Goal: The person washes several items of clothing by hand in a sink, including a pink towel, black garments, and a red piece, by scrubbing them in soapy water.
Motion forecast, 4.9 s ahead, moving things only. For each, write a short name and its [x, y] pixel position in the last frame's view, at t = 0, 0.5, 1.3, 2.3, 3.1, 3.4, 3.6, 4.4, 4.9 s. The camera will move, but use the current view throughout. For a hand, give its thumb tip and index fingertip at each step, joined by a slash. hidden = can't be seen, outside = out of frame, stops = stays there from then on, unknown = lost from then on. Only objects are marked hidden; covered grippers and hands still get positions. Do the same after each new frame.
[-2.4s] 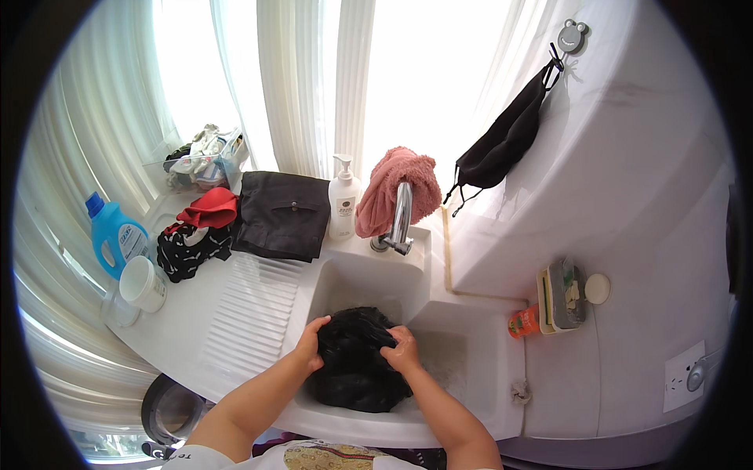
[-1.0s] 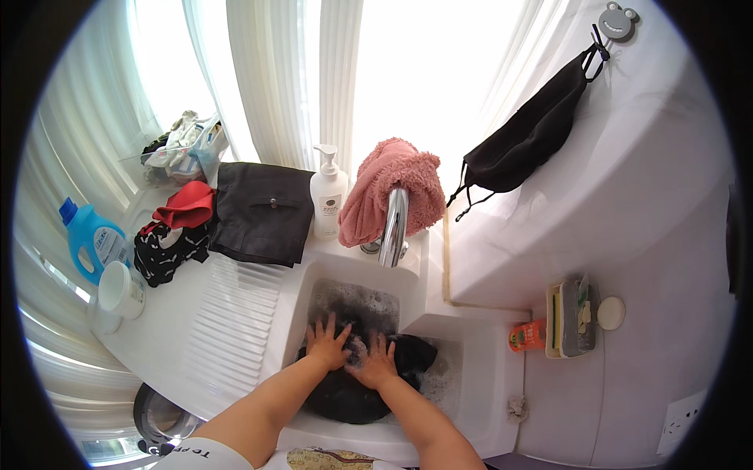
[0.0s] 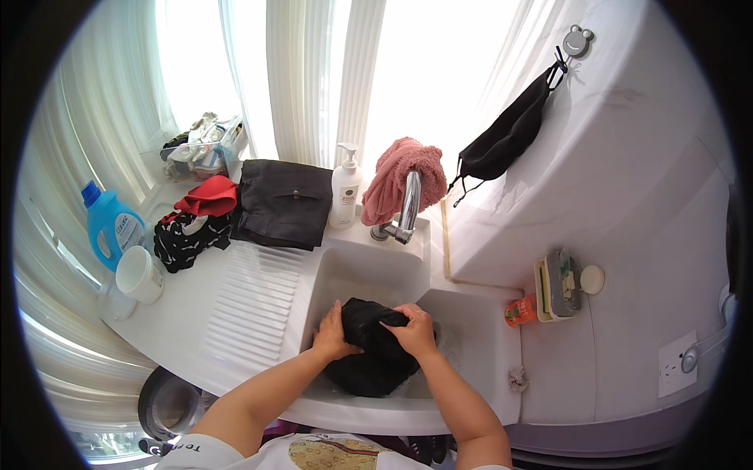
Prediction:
wet black garment: [372, 348] [398, 327] [368, 344] [369, 339] [411, 319] [400, 329] [383, 336] [380, 351] [374, 337]
left hand: [361, 347]/[337, 300] [385, 299]/[377, 279] [358, 356]/[363, 324] [335, 371]/[336, 366] [372, 337]/[370, 309] [357, 314]/[352, 299] [352, 314]/[358, 294] [350, 329]/[351, 310] [341, 351]/[351, 314]
right hand: [381, 321]/[392, 312] [438, 308]/[442, 301] [363, 365]/[373, 332] [355, 345]/[351, 322] [469, 318]/[463, 281] [475, 321]/[472, 300] [444, 344]/[439, 328] [350, 328]/[365, 308] [386, 346]/[387, 331]

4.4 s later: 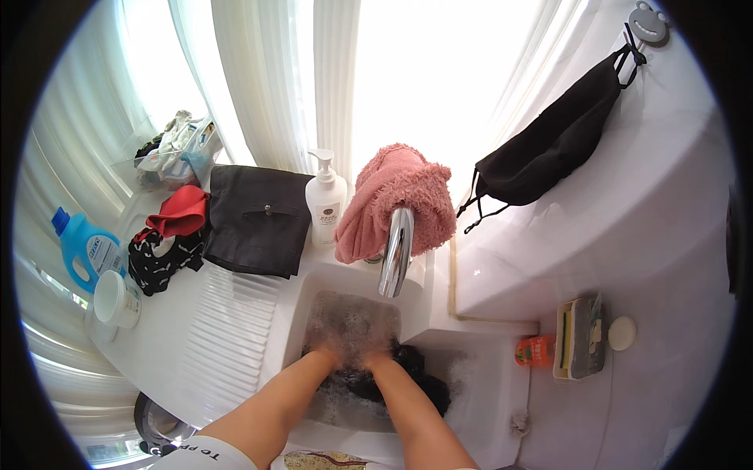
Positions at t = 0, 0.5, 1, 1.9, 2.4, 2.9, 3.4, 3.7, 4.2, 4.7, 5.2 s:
wet black garment: [374, 374] [367, 363] [390, 374] [369, 373] [373, 365] [370, 370] [367, 357] [372, 374] [360, 379] stops
left hand: [343, 349]/[344, 327] [330, 377]/[342, 337] [351, 349]/[355, 331] [346, 392]/[349, 339] [337, 388]/[345, 341] [340, 358]/[354, 337] [333, 367]/[346, 320] [323, 352]/[329, 314] [339, 390]/[345, 342] [339, 387]/[344, 338] [340, 375]/[353, 358]
right hand: [342, 351]/[360, 326] [379, 373]/[381, 357] [433, 377]/[431, 348] [364, 387]/[365, 349] [374, 402]/[389, 355] [372, 388]/[404, 341] [391, 354]/[397, 340] [430, 348]/[429, 340] [354, 375]/[374, 346] [352, 371]/[360, 352] [370, 382]/[389, 331]

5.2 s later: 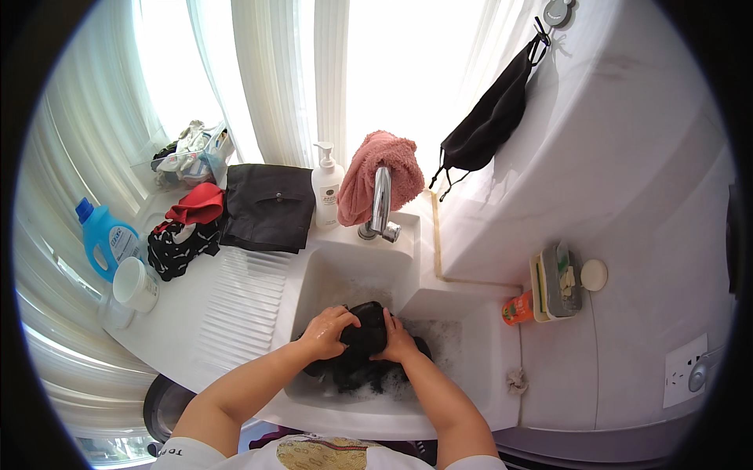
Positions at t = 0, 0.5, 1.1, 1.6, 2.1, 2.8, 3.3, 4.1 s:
wet black garment: [365, 348] [357, 341] [372, 333] [361, 339] [363, 357] [351, 354] [363, 329] [351, 346]
left hand: [345, 343]/[356, 325] [329, 339]/[338, 311] [363, 349]/[355, 285] [332, 330]/[333, 289] [351, 354]/[356, 323] [341, 342]/[352, 333] [367, 337]/[344, 266] [330, 330]/[331, 280]
right hand: [373, 357]/[388, 307] [394, 328]/[399, 316] [380, 313]/[381, 287] [383, 358]/[391, 316] [362, 343]/[365, 327] [369, 333]/[375, 303] [387, 297]/[391, 286] [372, 330]/[378, 296]

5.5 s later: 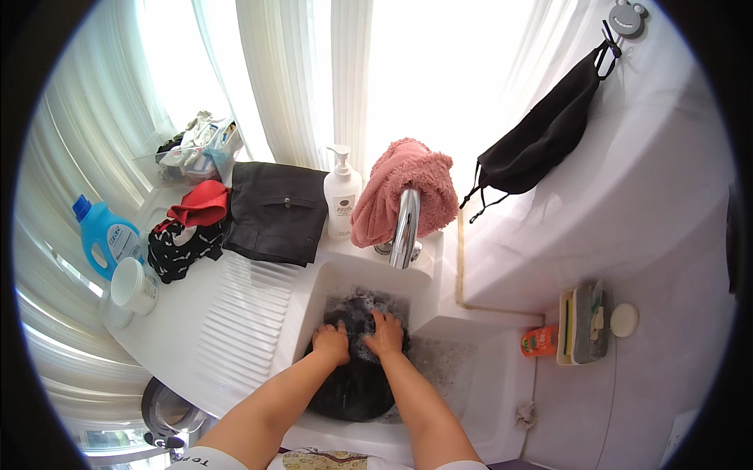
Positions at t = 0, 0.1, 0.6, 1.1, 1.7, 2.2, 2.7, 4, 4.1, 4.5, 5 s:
wet black garment: [355, 370] [353, 367] [365, 391] [366, 377] [370, 374] [367, 379] [375, 366] [396, 334] [384, 344] [370, 373] [377, 376]
left hand: [346, 353]/[339, 324] [339, 349]/[336, 328] [329, 389]/[356, 382] [362, 376]/[368, 351] [345, 388]/[351, 339] [338, 376]/[347, 342] [343, 394]/[350, 354] [340, 323]/[370, 307] [341, 315]/[374, 305] [351, 359]/[359, 323] [367, 350]/[358, 327]
right hand: [365, 339]/[374, 314] [368, 339]/[374, 316] [411, 380]/[421, 348] [367, 383]/[375, 367] [359, 381]/[369, 330] [353, 376]/[364, 337] [364, 407]/[353, 366] [469, 350]/[482, 321] [438, 362]/[448, 337] [403, 384]/[416, 347] [356, 361]/[368, 331]

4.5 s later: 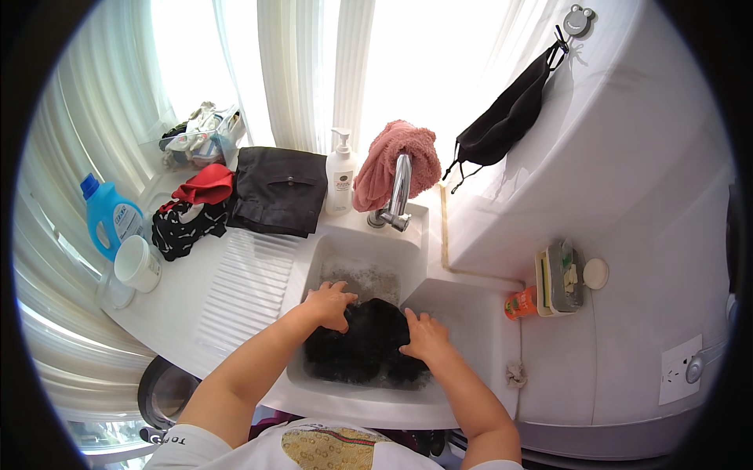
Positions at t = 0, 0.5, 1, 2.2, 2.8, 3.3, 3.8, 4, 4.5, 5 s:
wet black garment: [365, 341] [370, 348] [366, 343] [365, 315] [348, 347] [343, 344] [382, 302] [423, 277] [386, 337] [383, 334]
left hand: [347, 326]/[353, 293] [360, 322]/[350, 302] [373, 339]/[370, 308] [353, 331]/[344, 292] [361, 320]/[350, 299] [358, 302]/[351, 295] [352, 349]/[343, 296] [355, 312]/[358, 298] [348, 294]/[346, 286] [356, 355]/[351, 301]
right hand: [396, 351]/[406, 316] [350, 334]/[360, 305] [365, 356]/[372, 318] [378, 298]/[388, 268] [344, 352]/[351, 317] [347, 334]/[357, 311] [408, 297]/[418, 272] [464, 280]/[474, 254] [427, 340]/[431, 331] [359, 346]/[361, 308]

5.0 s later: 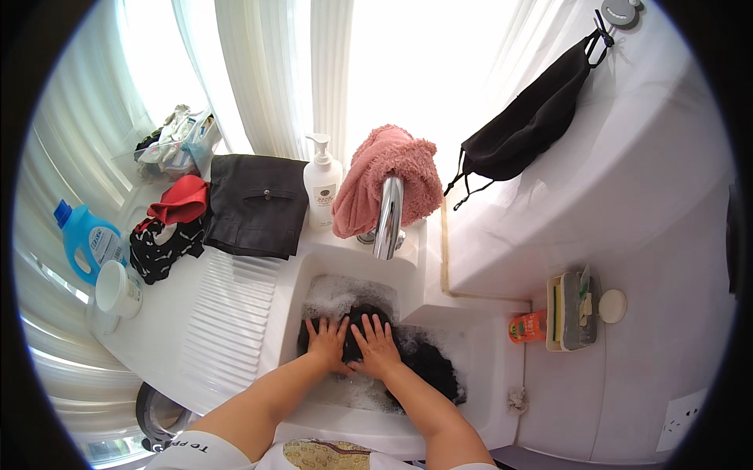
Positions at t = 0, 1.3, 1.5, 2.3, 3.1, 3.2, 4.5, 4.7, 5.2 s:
wet black garment: [379, 352] [370, 368] [359, 368] [367, 365] [361, 359] [360, 358] [385, 360] [367, 365] [377, 356]
left hand: [351, 374]/[344, 317] [335, 358]/[331, 322] [339, 341]/[333, 312] [345, 324]/[341, 319] [360, 368]/[357, 338] [361, 366]/[358, 338] [363, 333]/[360, 324] [361, 328]/[347, 317] [355, 385]/[349, 330]
right hand: [353, 365]/[355, 325] [393, 373]/[387, 348] [368, 374]/[377, 326] [345, 349]/[354, 320] [357, 394]/[365, 347] [358, 391]/[367, 346] [419, 354]/[436, 334] [414, 378]/[428, 348] [362, 391]/[354, 342]

